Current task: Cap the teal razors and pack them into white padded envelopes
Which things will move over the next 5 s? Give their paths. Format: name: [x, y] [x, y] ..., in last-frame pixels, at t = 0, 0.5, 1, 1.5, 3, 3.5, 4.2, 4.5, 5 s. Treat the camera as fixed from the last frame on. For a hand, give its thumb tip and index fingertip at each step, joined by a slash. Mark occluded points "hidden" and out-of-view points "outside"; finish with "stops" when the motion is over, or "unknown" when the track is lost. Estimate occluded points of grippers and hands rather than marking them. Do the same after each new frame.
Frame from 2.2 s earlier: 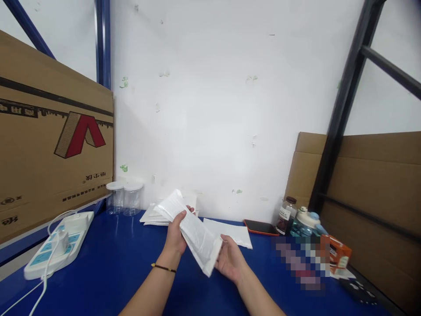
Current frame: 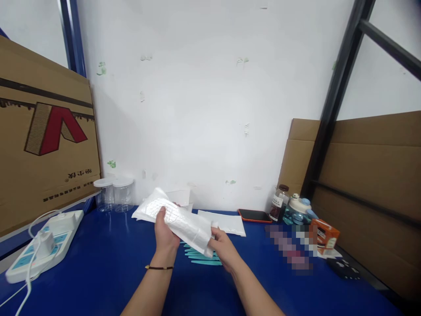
white padded envelope: [179, 222] [188, 211] [154, 229] [133, 232] stops
teal razor: hidden hidden hidden hidden hidden hidden hidden [207, 241] [200, 231]
left hand: [169, 206]/[177, 204] [181, 196]/[183, 192] [143, 217]/[148, 211] unknown
right hand: [202, 236]/[198, 231] [208, 238]/[208, 236] [217, 232]/[218, 234] [221, 231]/[218, 228] [215, 236]/[216, 236] [226, 230]/[227, 232] [231, 235]/[231, 234] [219, 241]/[220, 239] [230, 233]/[230, 232]

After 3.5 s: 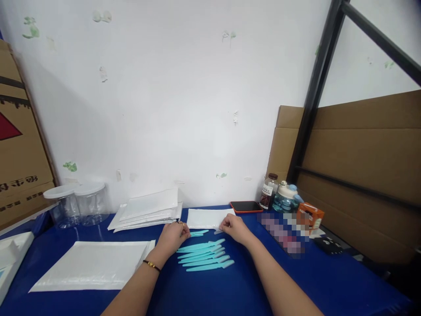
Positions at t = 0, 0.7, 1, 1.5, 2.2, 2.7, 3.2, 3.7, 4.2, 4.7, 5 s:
teal razor: hidden hidden hidden hidden [204, 261] [204, 261] [204, 261] [204, 261] [204, 261] [198, 242] hidden
teal razor: hidden hidden hidden hidden [203, 257] [203, 257] [203, 257] [205, 252] [193, 240] hidden hidden
teal razor: hidden hidden hidden hidden [199, 254] [203, 252] [194, 237] hidden hidden hidden hidden
teal razor: hidden hidden [202, 244] [192, 235] hidden hidden hidden hidden hidden hidden hidden
left hand: [190, 234]/[189, 236] [186, 233]/[186, 234] [193, 243]/[192, 239] [184, 234]/[184, 234] [192, 238]/[191, 238] [197, 249]/[195, 244] [186, 239]/[185, 238] [198, 251]/[196, 253] [192, 247]/[192, 242] [188, 242]/[187, 245] [193, 249]/[192, 242]
right hand: [220, 228]/[221, 229] [226, 232]/[226, 232] [214, 242]/[216, 239] [225, 230]/[225, 229] [219, 238]/[220, 238] [216, 256]/[216, 248] [227, 236]/[227, 233] [218, 257]/[220, 253] [226, 242]/[226, 239] [223, 246]/[226, 245] [226, 246]/[227, 242]

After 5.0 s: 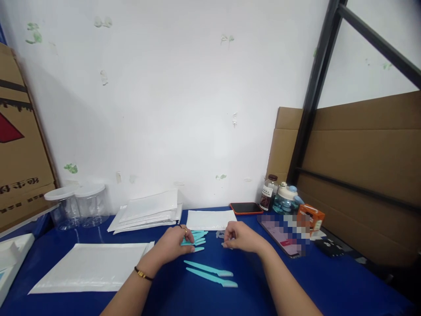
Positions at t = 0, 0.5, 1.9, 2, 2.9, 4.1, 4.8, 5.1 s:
teal razor: [212, 277] [212, 277] [201, 236] [201, 237] [202, 240] [200, 276] stops
teal razor: [209, 269] [204, 251] hidden hidden hidden [201, 232] [193, 257] [194, 260]
clear razor cap: hidden hidden [230, 229] [229, 230] [220, 238] [219, 276] stops
left hand: [192, 251]/[192, 244] [193, 249]/[191, 251] [194, 236]/[192, 242] [194, 237]/[192, 243] [195, 239]/[192, 244] [186, 247]/[189, 250] [195, 252]/[198, 256] [189, 251]/[192, 247]
right hand: [226, 248]/[227, 243] [224, 254]/[225, 253] [231, 235]/[231, 236] [230, 235]/[229, 236] [219, 239]/[218, 239] [219, 238]/[219, 236] [212, 243]/[214, 241] [235, 244]/[234, 243]

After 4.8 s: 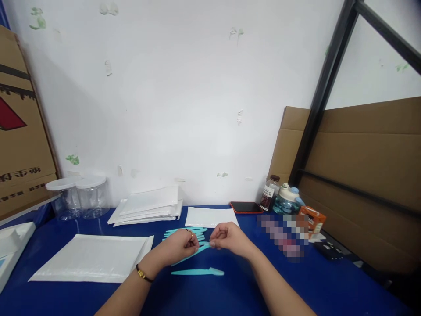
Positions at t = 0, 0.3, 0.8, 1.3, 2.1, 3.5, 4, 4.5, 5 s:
teal razor: hidden hidden hidden hidden hidden [198, 237] [204, 246] [202, 251] [202, 251]
left hand: [194, 248]/[196, 252] [188, 246]/[191, 243] [188, 243]/[189, 249] [190, 245]/[192, 251] [186, 235]/[186, 240] [190, 239]/[189, 244] [194, 243]/[194, 250] [194, 247]/[195, 243] [187, 241]/[187, 246]
right hand: [212, 240]/[214, 238] [234, 242]/[233, 241] [218, 243]/[214, 245] [216, 245]/[209, 249] [233, 244]/[228, 244] [228, 241]/[224, 242] [222, 246]/[216, 247] [225, 236]/[220, 237] [225, 237]/[222, 240]

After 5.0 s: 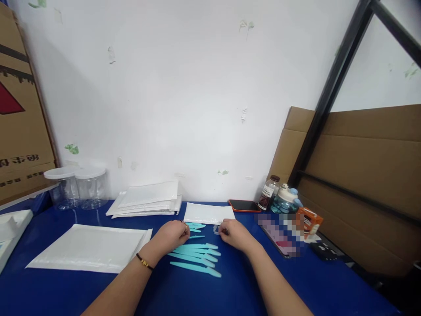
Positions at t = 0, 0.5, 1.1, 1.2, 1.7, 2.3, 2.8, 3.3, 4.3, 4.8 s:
teal razor: hidden hidden [189, 230] [190, 230] [191, 229] [197, 235] [199, 240] [193, 239] hidden hidden
teal razor: hidden hidden hidden hidden hidden hidden hidden [191, 229] [201, 230] [194, 239]
left hand: [186, 235]/[185, 241] [192, 239]/[192, 246] [180, 232]/[181, 233] [180, 232]/[182, 231] [184, 231]/[187, 227] [190, 236]/[189, 237] [195, 237]/[195, 237] [185, 227]/[185, 229] [196, 228]/[195, 234] [184, 230]/[187, 228]
right hand: [223, 234]/[220, 237] [212, 240]/[207, 244] [219, 230]/[214, 231] [216, 231]/[213, 233] [216, 233]/[210, 233] [211, 238]/[207, 237] [207, 239]/[204, 240] [227, 223]/[224, 224] [213, 230]/[211, 232] [234, 228]/[227, 226]

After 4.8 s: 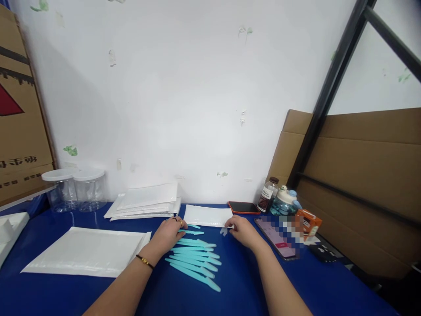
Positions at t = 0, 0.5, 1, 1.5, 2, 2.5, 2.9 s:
teal razor: [191, 232] [193, 230] [198, 231] [200, 234] [193, 240] hidden hidden
left hand: [183, 232]/[186, 230] [185, 226]/[184, 233] [190, 227]/[188, 233] [193, 230]/[192, 236] [179, 228]/[185, 223] [181, 234]/[181, 233] [187, 227]/[184, 229]
right hand: [233, 230]/[226, 228] [227, 237]/[225, 235] [213, 233]/[213, 231] [209, 237]/[209, 234] [221, 229]/[217, 227] [220, 236]/[216, 234] [217, 226]/[214, 227]

